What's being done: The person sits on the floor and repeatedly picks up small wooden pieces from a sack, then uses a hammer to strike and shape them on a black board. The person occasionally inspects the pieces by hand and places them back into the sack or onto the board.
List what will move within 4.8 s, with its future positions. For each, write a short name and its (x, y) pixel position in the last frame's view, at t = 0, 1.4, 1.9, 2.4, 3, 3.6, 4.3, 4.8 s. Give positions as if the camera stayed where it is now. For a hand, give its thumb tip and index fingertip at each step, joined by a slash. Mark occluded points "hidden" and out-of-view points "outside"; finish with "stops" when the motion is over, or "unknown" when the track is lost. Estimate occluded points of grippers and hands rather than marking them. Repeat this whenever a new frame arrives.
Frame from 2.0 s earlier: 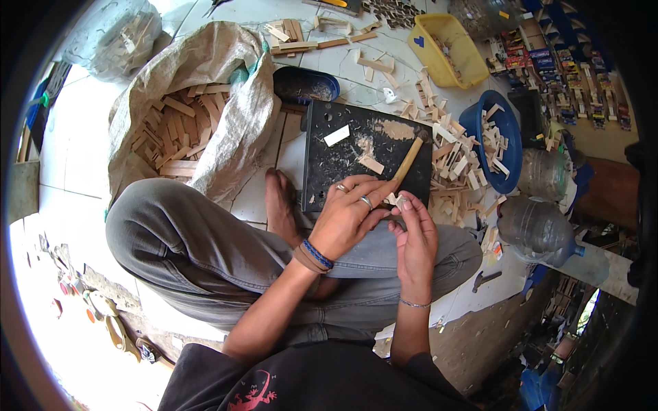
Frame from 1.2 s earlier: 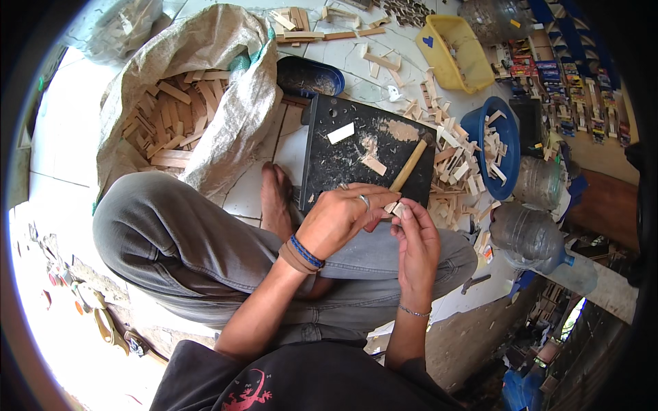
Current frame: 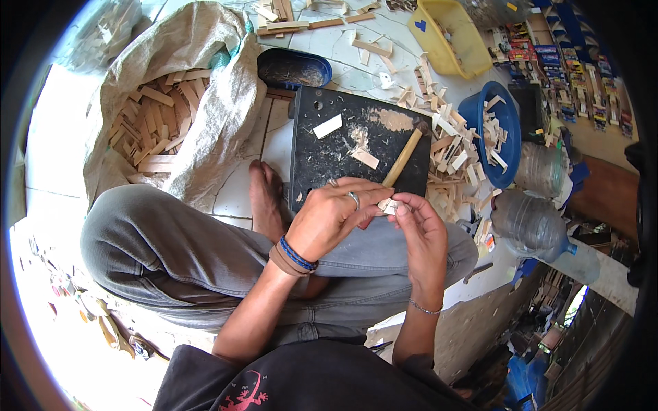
wooden-handled hammer: (403, 158) (403, 158) (403, 158) (403, 158) (403, 158) (403, 158) (403, 158) (458, 176)
wooden strip assembly: (387, 207) (387, 206) (388, 207) (388, 207) (387, 208) (384, 203) (380, 193) (380, 191)
left hand: (376, 213)/(387, 191) (375, 214)/(387, 192) (376, 215)/(388, 194) (377, 214)/(388, 193) (375, 213)/(388, 195) (376, 217)/(385, 196) (369, 199)/(371, 190) (369, 196)/(371, 188)
right hand: (400, 205)/(393, 196) (403, 207)/(395, 198) (402, 207)/(395, 199) (401, 205)/(395, 200) (397, 207)/(391, 201) (392, 201)/(397, 195) (406, 170)/(405, 174) (444, 201)/(440, 193)

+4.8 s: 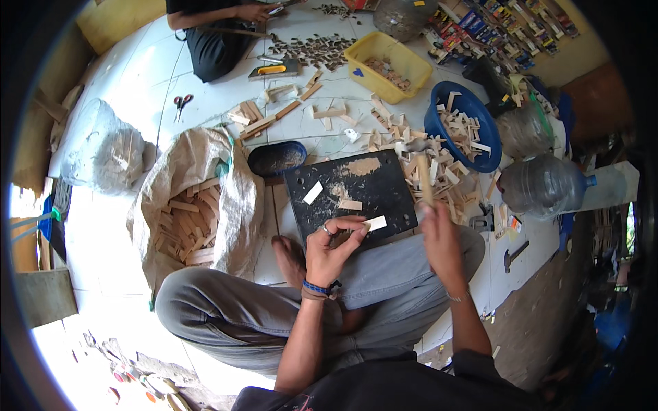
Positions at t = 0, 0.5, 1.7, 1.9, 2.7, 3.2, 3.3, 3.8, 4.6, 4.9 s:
wooden-handled hammer: (425, 185) (398, 249) (400, 249) (418, 242) (406, 242) (429, 239) (455, 240) (393, 189) stops
wooden strip assembly: (369, 225) (360, 229) (361, 228) (364, 226) (360, 226) (363, 225) (364, 224) (342, 224) (317, 212) (306, 233)
small tan wooden slat: (351, 204) (351, 204) (351, 204) (351, 204) (351, 204) (351, 204) (351, 204) (351, 204) (352, 208) (362, 231)
left hand: (362, 232)/(361, 225) (363, 233)/(363, 225) (364, 234)/(358, 216) (364, 233)/(358, 213) (363, 232)/(358, 214) (364, 232)/(358, 213) (364, 231)/(358, 212) (333, 216)/(322, 200) (328, 226)/(298, 192) (324, 214)/(315, 195)
right hand: (427, 210)/(424, 205) (412, 276)/(412, 247) (410, 272)/(409, 242) (424, 270)/(430, 239) (419, 270)/(421, 241) (427, 269)/(435, 238) (433, 268)/(443, 237) (404, 210)/(404, 185) (354, 214)/(355, 206) (363, 228)/(363, 226)

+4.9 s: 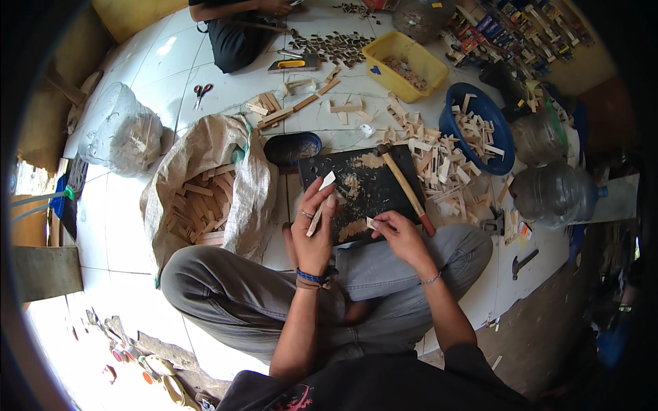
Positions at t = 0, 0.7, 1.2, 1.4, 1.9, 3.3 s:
wooden strip assembly: (316, 220) (333, 210) (330, 219) (320, 215) (363, 219) (376, 223)
small tan wooden slat: (371, 223) (371, 223) (370, 222) (371, 222) (400, 217) hidden
left hand: (335, 202)/(327, 184) (337, 211)/(338, 195) (322, 197)/(319, 177) (301, 198)/(307, 179) (370, 223)/(367, 205) (385, 229)/(379, 204)
right hand: (373, 221)/(373, 219) (372, 222)/(371, 223) (371, 220)/(381, 220) (372, 223)/(381, 220) (405, 219)/(400, 214) unknown

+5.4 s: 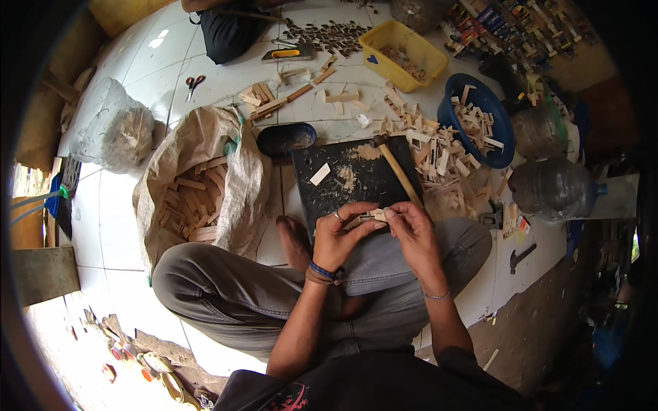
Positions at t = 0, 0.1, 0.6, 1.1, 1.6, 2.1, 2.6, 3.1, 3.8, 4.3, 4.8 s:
wooden-handled hammer: (399, 173) (399, 173) (399, 173) (399, 173) (432, 186) (432, 242) (421, 244) (419, 242) (419, 241) (432, 234) (469, 234)
small tan wooden slat: (379, 215) (380, 214) (382, 216) (390, 219) (390, 218) (391, 217) (392, 219) (394, 220) (388, 214) stops
left hand: (374, 225)/(371, 207) (375, 225)/(373, 208) (374, 221)/(373, 212) (376, 221)/(375, 215) (377, 220)/(376, 214) (379, 220)/(378, 214) (379, 219)/(380, 214) (381, 223)/(379, 210) (379, 223)/(369, 196) (378, 220)/(373, 193) (380, 218)/(373, 190)
right hand: (388, 211)/(387, 212) (388, 210)/(387, 211) (384, 213)/(385, 214) (406, 200)/(408, 197) (442, 231)/(445, 210) (438, 277)/(444, 251) (438, 278)/(441, 252) (437, 277)/(437, 252) (438, 275)/(442, 250) (444, 270)/(449, 245) (455, 271)/(469, 245)

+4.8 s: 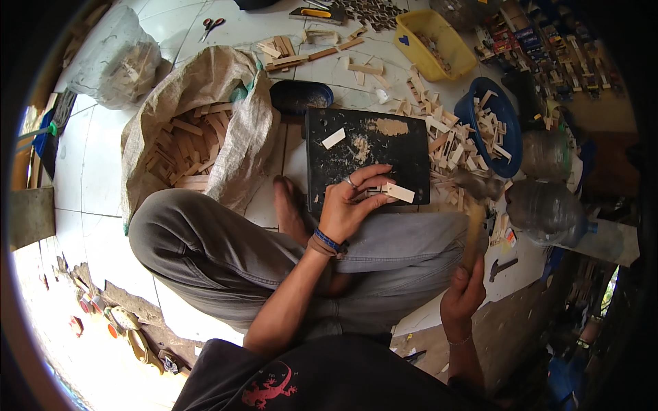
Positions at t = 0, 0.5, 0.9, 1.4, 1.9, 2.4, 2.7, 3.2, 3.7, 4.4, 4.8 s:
wooden-handled hammer: (474, 232) (421, 230) (431, 169) (411, 162) stops
wooden strip assembly: (376, 190) (376, 190) (376, 191) (359, 178) hidden hidden hidden hidden hidden hidden hidden
small tan wooden slat: (400, 192) (397, 190) (389, 174) (334, 162) hidden hidden hidden hidden hidden hidden hidden
small white wooden slat: (333, 138) (333, 138) (333, 138) (333, 138) (333, 138) (333, 138) (333, 138) (333, 138) (354, 155) (373, 177) (358, 187)
long wooden strip: hidden hidden hidden hidden hidden hidden hidden hidden (171, 137) (289, 178) (290, 190)
small pale wooden slat: hidden hidden hidden hidden hidden hidden hidden hidden hidden (338, 175) (336, 191)
left hand: (388, 196)/(386, 166) (386, 197)/(380, 164) (379, 187)/(373, 167) (346, 168)/(345, 155) (261, 237)/(286, 188) (192, 154)/(193, 138) (190, 146)/(194, 130) (205, 160)/(201, 144) (183, 134)/(188, 134) (327, 191)/(328, 161) (329, 206)/(338, 176)
right hand: (452, 266)/(471, 244) (436, 268)/(445, 245) (434, 203)/(443, 181) (370, 201)/(364, 196) (443, 159)/(438, 154) (403, 174)/(410, 163) (401, 171)/(411, 156) (341, 157)/(331, 136) (359, 161)/(358, 152) (370, 188)/(383, 154) (359, 200)/(370, 174)

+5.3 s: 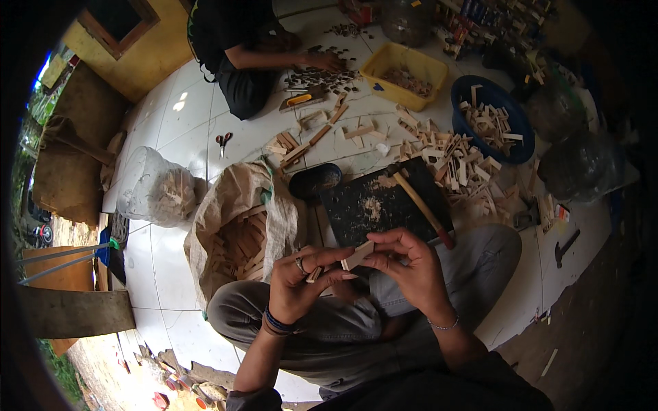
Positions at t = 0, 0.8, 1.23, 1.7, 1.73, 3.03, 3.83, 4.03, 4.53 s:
small white wooden slat: (359, 255) (370, 230) (410, 222) (406, 224) (401, 226) (384, 225) (395, 223) (398, 220) (396, 216)
long wooden strip: (315, 274) (301, 237) (353, 225) (354, 232) (353, 232) (371, 227) (380, 228) stops
small pale wooden slat: (351, 263) (368, 231) (388, 224) (388, 224) (388, 224) hidden hidden hidden hidden
left hand: (345, 279)/(344, 254) (328, 233)/(328, 209) (335, 206)/(342, 201) (328, 219)/(328, 209) (328, 219)/(328, 210) (378, 228)/(367, 219) (391, 237)/(383, 212) (389, 234)/(383, 215) (390, 231)/(383, 216)
right hand: (368, 261)/(369, 237) (379, 241)/(377, 226) (411, 229)/(414, 221) (405, 231)/(405, 223) (403, 231)/(404, 223) (390, 227)/(386, 216) (400, 221)/(396, 211) (404, 219)/(402, 207) (403, 215)/(398, 205)

